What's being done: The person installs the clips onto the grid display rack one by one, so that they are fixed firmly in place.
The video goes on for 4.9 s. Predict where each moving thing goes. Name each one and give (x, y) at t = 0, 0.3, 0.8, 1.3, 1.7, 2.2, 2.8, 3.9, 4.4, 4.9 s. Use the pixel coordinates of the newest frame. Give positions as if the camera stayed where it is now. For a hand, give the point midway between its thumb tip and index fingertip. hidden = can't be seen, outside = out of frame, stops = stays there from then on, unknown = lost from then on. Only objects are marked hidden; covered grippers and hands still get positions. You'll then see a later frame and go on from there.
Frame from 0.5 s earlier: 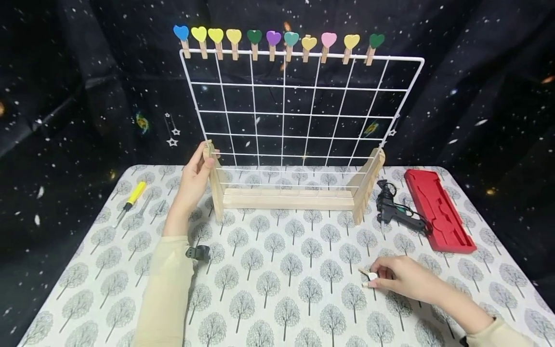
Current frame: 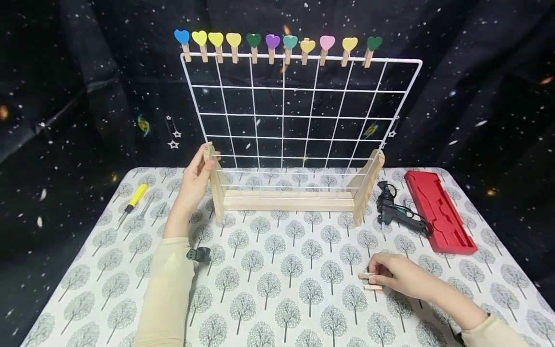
white heart clip: (367, 276) (369, 273) (371, 249) (364, 167) (388, 90) (401, 47) (397, 51) stops
right hand: (364, 275) (367, 272) (364, 246) (364, 166) (392, 84) (402, 38) (394, 40) (396, 45) (398, 105) (364, 227)

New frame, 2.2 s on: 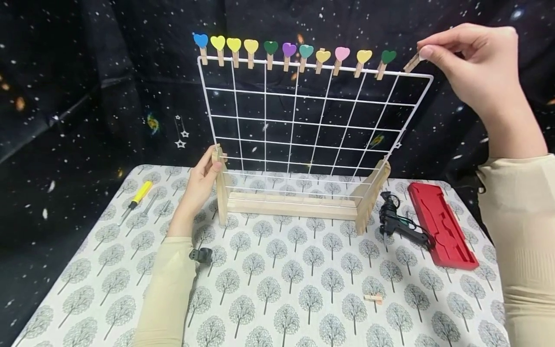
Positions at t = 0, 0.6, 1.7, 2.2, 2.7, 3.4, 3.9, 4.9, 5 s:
orange heart clip: (374, 298) (374, 298) (374, 298) (374, 298) (374, 298) (372, 298) (373, 296) (378, 188) (390, 171)
right hand: (415, 53) (407, 54) (410, 59) (409, 117) (368, 235) (366, 299) (367, 296) (381, 185) (391, 165)

